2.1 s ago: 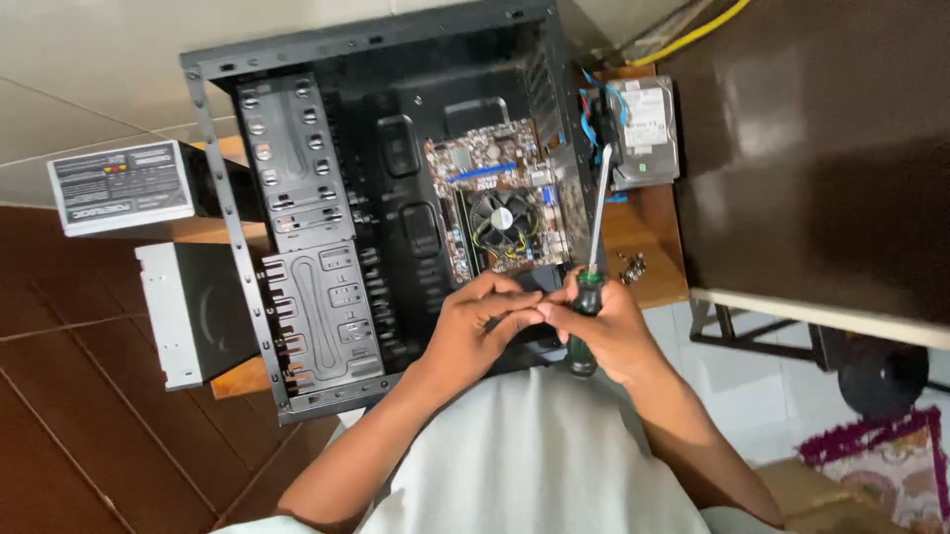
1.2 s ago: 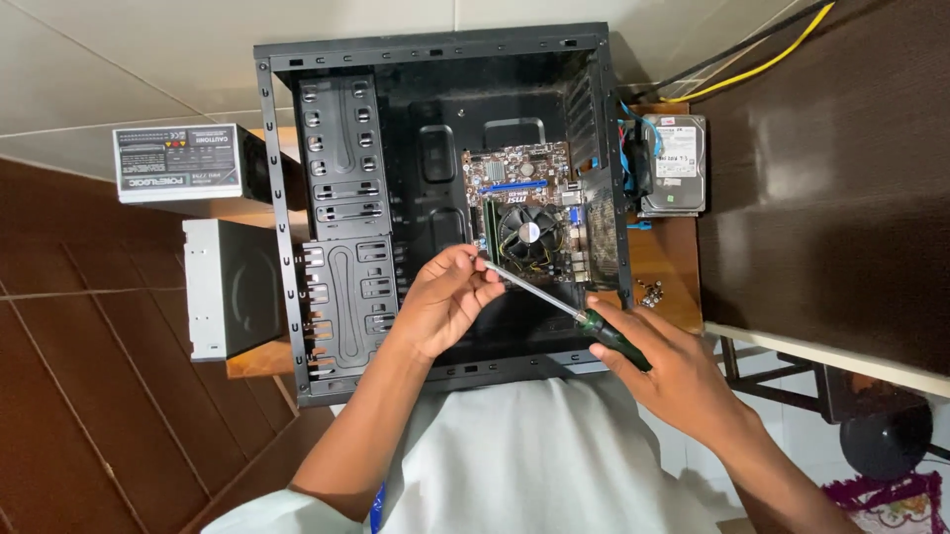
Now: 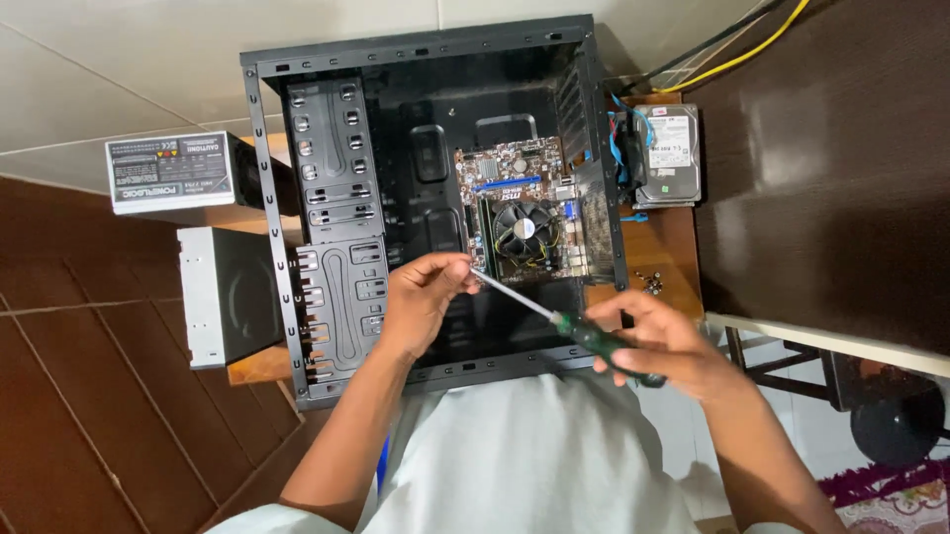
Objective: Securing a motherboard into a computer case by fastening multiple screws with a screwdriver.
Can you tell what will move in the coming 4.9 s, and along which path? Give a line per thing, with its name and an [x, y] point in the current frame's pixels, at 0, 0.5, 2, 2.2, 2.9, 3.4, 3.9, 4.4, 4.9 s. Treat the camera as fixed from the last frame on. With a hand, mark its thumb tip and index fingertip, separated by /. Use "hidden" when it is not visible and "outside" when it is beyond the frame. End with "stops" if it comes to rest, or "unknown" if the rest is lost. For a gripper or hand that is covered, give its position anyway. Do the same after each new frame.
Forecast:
green-handled screwdriver: [566, 323] [595, 276] [610, 279] [599, 278] [540, 304] [531, 307] [527, 309] [537, 298] [495, 293]
small metal screw: [471, 270] [476, 250] [488, 268] [488, 268] hidden hidden hidden hidden hidden
left hand: [465, 266]/[469, 258] [468, 250]/[476, 241] [485, 268]/[488, 266] [486, 266]/[489, 266] [479, 285]/[474, 267] [483, 285]/[479, 269] [480, 276]/[455, 254] [475, 263]/[450, 253] [473, 259]/[468, 267]
right hand: [619, 361]/[598, 318] [680, 298]/[679, 283] [686, 302]/[692, 267] [663, 306]/[678, 268] [566, 336]/[571, 305] [552, 335]/[550, 311] [547, 336]/[544, 313] [561, 319]/[577, 293] [496, 304]/[496, 273]

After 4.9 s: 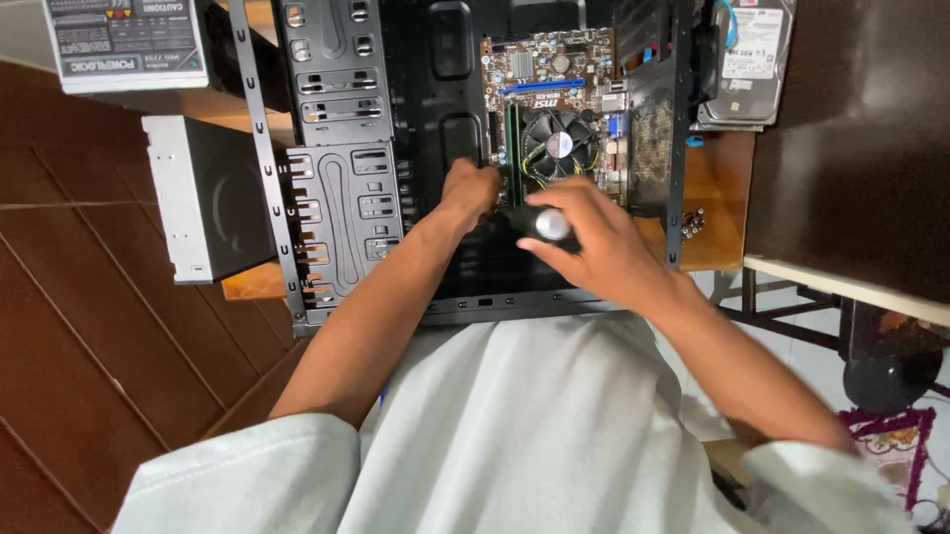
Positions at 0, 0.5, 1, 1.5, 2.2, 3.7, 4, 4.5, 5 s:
green-handled screwdriver: [527, 221] [509, 205] [516, 221] [519, 212] [515, 226] [513, 233] [515, 216] [514, 227] [513, 215]
left hand: [495, 179]/[488, 188] [491, 171]/[498, 187] [493, 162]/[492, 166] [496, 163]/[487, 161] [495, 160]/[490, 165] [487, 158]/[491, 165] [490, 162]/[492, 164] [490, 164]/[489, 166] [495, 168]/[482, 159]
right hand: [526, 235]/[530, 198] [522, 217]/[497, 204] [515, 243]/[520, 222] [543, 235]/[522, 235] [508, 244]/[517, 212] [517, 255]/[525, 226] [532, 243]/[513, 247] [514, 251]/[513, 224] [520, 232]/[500, 200]

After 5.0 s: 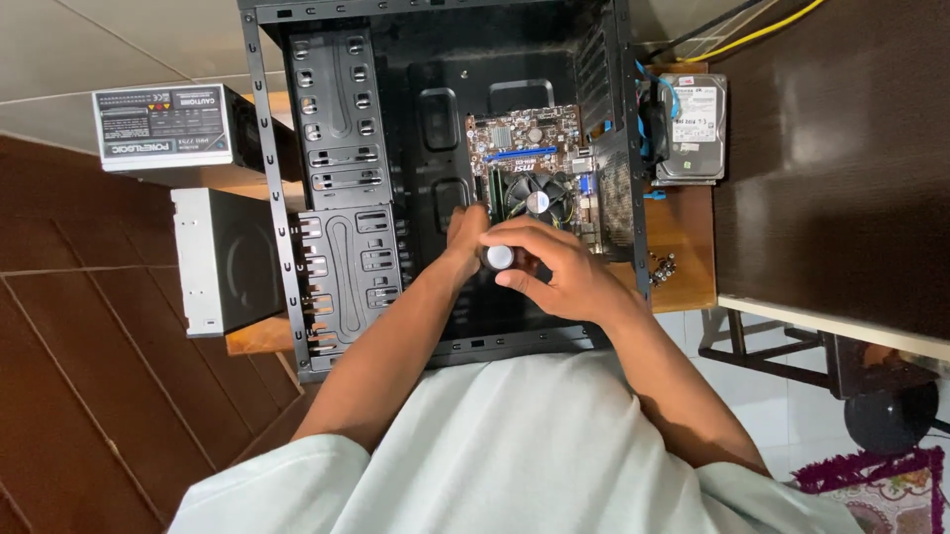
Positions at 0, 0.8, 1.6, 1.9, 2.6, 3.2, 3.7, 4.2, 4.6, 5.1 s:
green-handled screwdriver: [496, 257] [505, 273] [503, 262] [505, 266] [505, 263] [504, 267] [508, 271] [505, 273] [505, 281] [513, 264]
left hand: [481, 221]/[469, 213] [483, 211]/[468, 213] [490, 206]/[471, 208] [492, 205]/[472, 213] [487, 208]/[473, 215] [489, 199]/[476, 212] [482, 204]/[473, 213] [483, 208]/[467, 213] stops
right hand: [503, 271]/[484, 244] [488, 293]/[498, 266] [500, 273]/[492, 253] [498, 273]/[494, 262] [509, 272]/[496, 260] [504, 277]/[487, 261] [502, 288]/[496, 270] [535, 277]/[494, 274] [505, 301]/[514, 267] [500, 279]/[490, 265]

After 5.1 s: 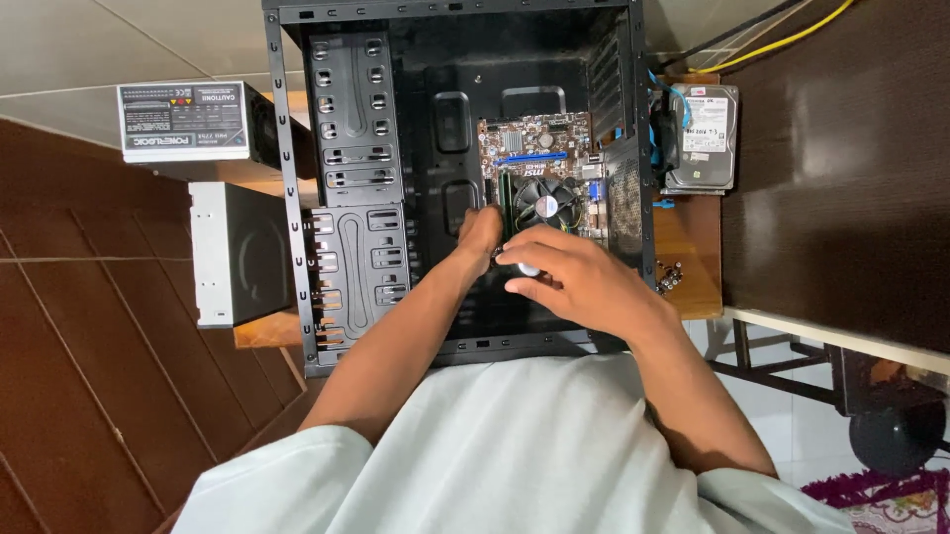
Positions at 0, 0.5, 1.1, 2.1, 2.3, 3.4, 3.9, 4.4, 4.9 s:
right hand: [510, 281]/[500, 267] [517, 278]/[515, 252] [530, 263]/[500, 254] [519, 281]/[504, 262] [512, 281]/[506, 257] [503, 282]/[498, 250] [521, 276]/[502, 266] [511, 282]/[499, 269] [528, 276]/[497, 271]

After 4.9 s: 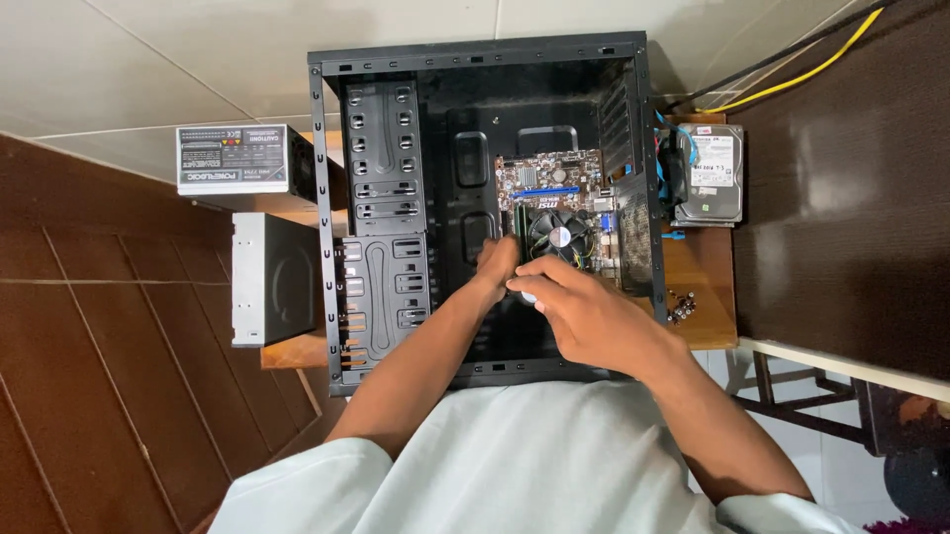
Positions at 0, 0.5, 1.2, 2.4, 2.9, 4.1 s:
right hand: [542, 302]/[513, 297] [522, 302]/[515, 287] [542, 301]/[511, 288] [532, 299]/[525, 277] [518, 299]/[517, 266] [523, 304]/[520, 280]

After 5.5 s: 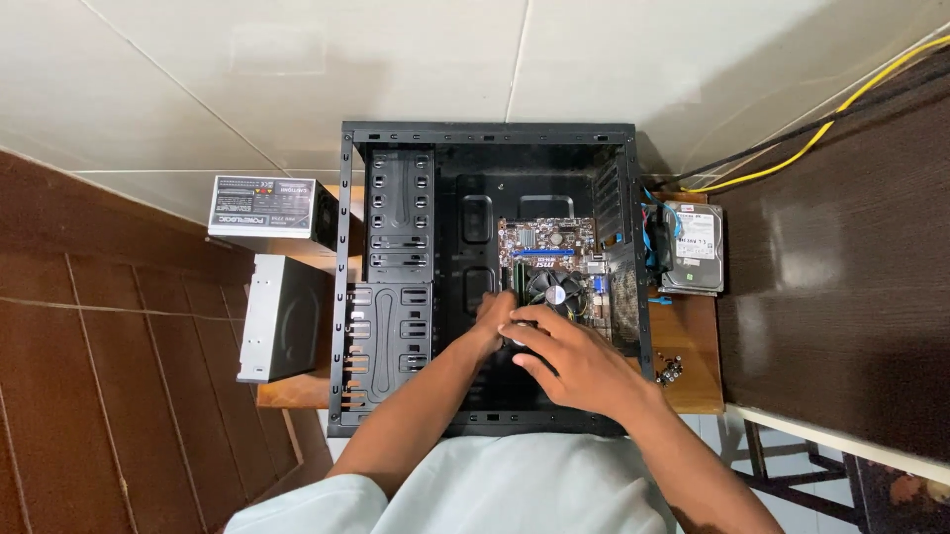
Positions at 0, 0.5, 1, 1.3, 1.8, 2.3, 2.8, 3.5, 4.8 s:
green-handled screwdriver: [515, 332] [523, 347] [520, 340] [523, 333] [523, 333] [524, 337] [521, 336] [524, 338] [724, 317]
left hand: [510, 303]/[500, 302] [507, 300]/[490, 302] [509, 302]/[498, 302] [509, 299]/[493, 298] [505, 302]/[498, 300] [507, 305]/[497, 299] [503, 302]/[491, 299] [501, 297]/[490, 299] [536, 298]/[514, 280]
right hand: [516, 353]/[502, 335] [513, 363]/[521, 336] [521, 343]/[503, 333] [519, 348]/[523, 322] [534, 340]/[511, 325] [524, 349]/[510, 329] [526, 346]/[508, 334] [523, 350]/[513, 334] [701, 356]/[702, 350]

